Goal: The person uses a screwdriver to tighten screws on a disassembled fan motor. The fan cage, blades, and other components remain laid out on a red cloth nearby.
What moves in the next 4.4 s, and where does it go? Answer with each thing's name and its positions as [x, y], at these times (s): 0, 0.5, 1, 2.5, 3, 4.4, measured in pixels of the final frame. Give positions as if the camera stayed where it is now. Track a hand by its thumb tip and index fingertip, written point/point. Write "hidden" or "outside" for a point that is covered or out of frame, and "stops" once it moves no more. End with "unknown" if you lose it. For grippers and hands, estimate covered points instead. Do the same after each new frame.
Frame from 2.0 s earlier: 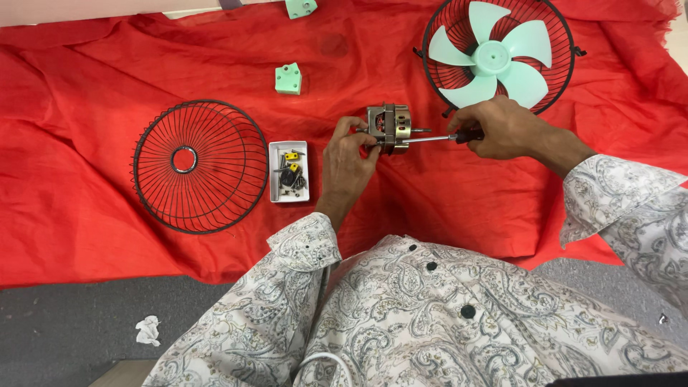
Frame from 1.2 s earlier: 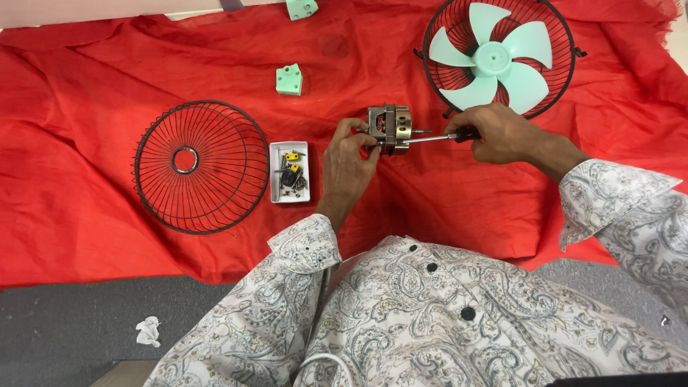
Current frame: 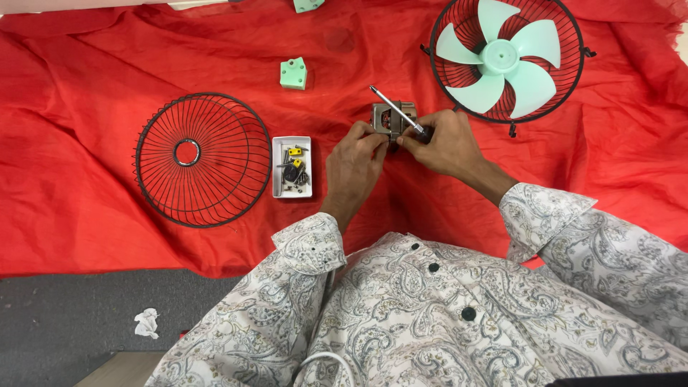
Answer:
black-handled screwdriver: [419, 129] [418, 125] [415, 119] [399, 96] [396, 93] [431, 120]
left hand: [385, 144]/[384, 139] [384, 146]/[381, 139] [385, 141]/[381, 138] [371, 121]/[369, 118] [371, 117]/[369, 115] [366, 129]/[363, 122]
right hand: [403, 140]/[408, 137] [402, 142]/[409, 141] [403, 141]/[408, 138] [390, 112]/[399, 110] [388, 111]/[397, 110] [437, 134]/[431, 129]

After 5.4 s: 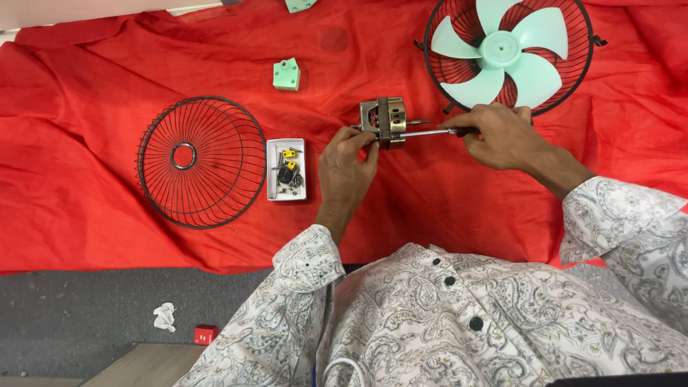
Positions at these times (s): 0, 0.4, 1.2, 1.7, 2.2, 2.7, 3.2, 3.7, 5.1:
black-handled screwdriver: [454, 130] [456, 132] [457, 131] [456, 130] [455, 130] [454, 131] [462, 135] [409, 130] [438, 128]
right hand: [473, 142]/[445, 127] [473, 135]/[463, 124] [477, 137]/[456, 125] [469, 140]/[456, 129] [465, 143]/[466, 132] [467, 137]/[454, 126] [448, 154]/[466, 139] [393, 142]/[399, 139] [437, 151]/[440, 130]

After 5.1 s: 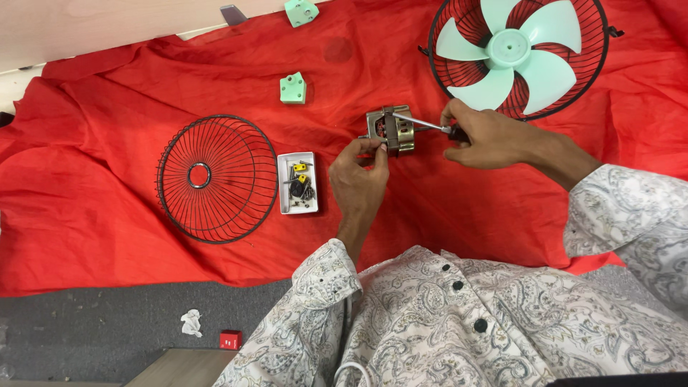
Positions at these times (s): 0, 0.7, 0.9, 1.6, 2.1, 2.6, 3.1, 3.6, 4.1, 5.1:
black-handled screwdriver: [448, 130] [465, 131] [466, 136] [466, 138] [463, 133] [465, 135] [463, 138] [465, 140] [470, 143] [415, 138]
right hand: [448, 154]/[450, 132] [480, 139]/[459, 128] [483, 143]/[461, 136] [484, 146]/[458, 137] [483, 138]/[463, 119] [481, 143]/[476, 128] [487, 143]/[464, 129] [477, 155]/[471, 146] [492, 154]/[479, 151] [400, 156]/[415, 152]

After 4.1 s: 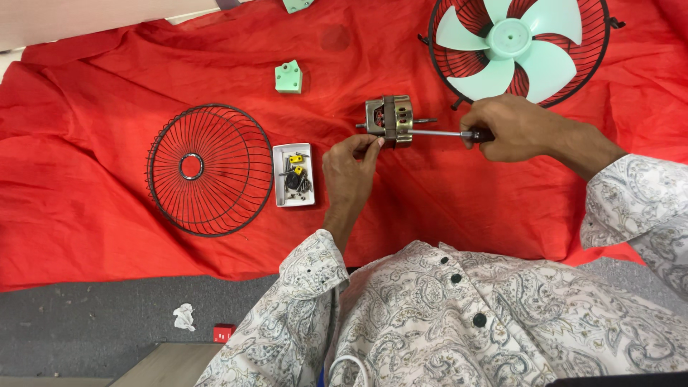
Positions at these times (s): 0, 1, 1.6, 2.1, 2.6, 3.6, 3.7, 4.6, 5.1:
black-handled screwdriver: [467, 134] [411, 129] stops
right hand: [488, 145]/[475, 143] [397, 147]/[411, 144] [396, 143]/[407, 142] stops

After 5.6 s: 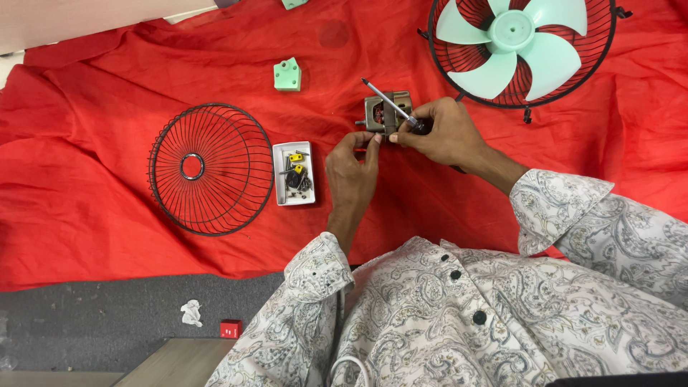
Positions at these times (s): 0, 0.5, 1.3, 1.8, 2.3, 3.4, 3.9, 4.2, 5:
black-handled screwdriver: [414, 123] [413, 122] [415, 122] [414, 121] [414, 122] [437, 116] [446, 134] [447, 146] [376, 168]
long metal screw: hidden hidden hidden hidden hidden [413, 132] [418, 144] [417, 156] [351, 177]
small metal nut: hidden hidden [375, 134] [375, 134] hidden hidden [375, 150] [382, 157] [332, 180]
left hand: [377, 136]/[370, 137] [375, 135]/[370, 137] [374, 133]/[371, 136] [375, 136]/[372, 136] [362, 134]/[362, 135] [373, 136]/[369, 139] [374, 155]/[371, 145] [382, 162]/[376, 153] [334, 182]/[328, 179]
right hand: [394, 139]/[406, 138] [396, 139]/[408, 139] [396, 139]/[407, 139] [396, 139]/[406, 139] [396, 139]/[406, 137] [425, 135]/[429, 129] [428, 149]/[423, 144] [428, 160]/[418, 155] [354, 185]/[359, 183]

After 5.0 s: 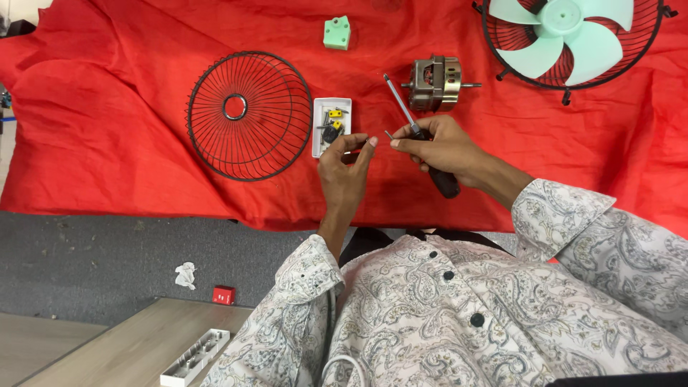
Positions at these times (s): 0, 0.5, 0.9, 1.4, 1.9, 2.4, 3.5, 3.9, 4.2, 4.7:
black-handled screwdriver: [416, 130] [378, 126] [379, 119] [377, 119] [398, 120] [436, 114] [461, 135] [444, 145] stops
long metal screw: [390, 137] [352, 130] hidden hidden hidden hidden hidden hidden hidden hidden
small metal nut: [371, 138] [334, 133] hidden hidden hidden hidden hidden hidden hidden hidden
left hand: [374, 139]/[366, 138] [333, 136]/[329, 130] [332, 134]/[333, 135] [326, 137]/[329, 139] [338, 130]/[340, 131] [379, 112]/[381, 114] [413, 152]/[418, 132] [390, 150]/[402, 137] [389, 155]/[399, 138] [409, 82]/[394, 117]
right hand: [393, 144]/[395, 144] [351, 138]/[355, 138] [353, 129]/[358, 131] [352, 127]/[354, 132] [374, 125]/[375, 132] [420, 125]/[415, 126] [476, 123]/[471, 128] [476, 135]/[466, 145] [470, 137]/[466, 153] [475, 97]/[476, 111]

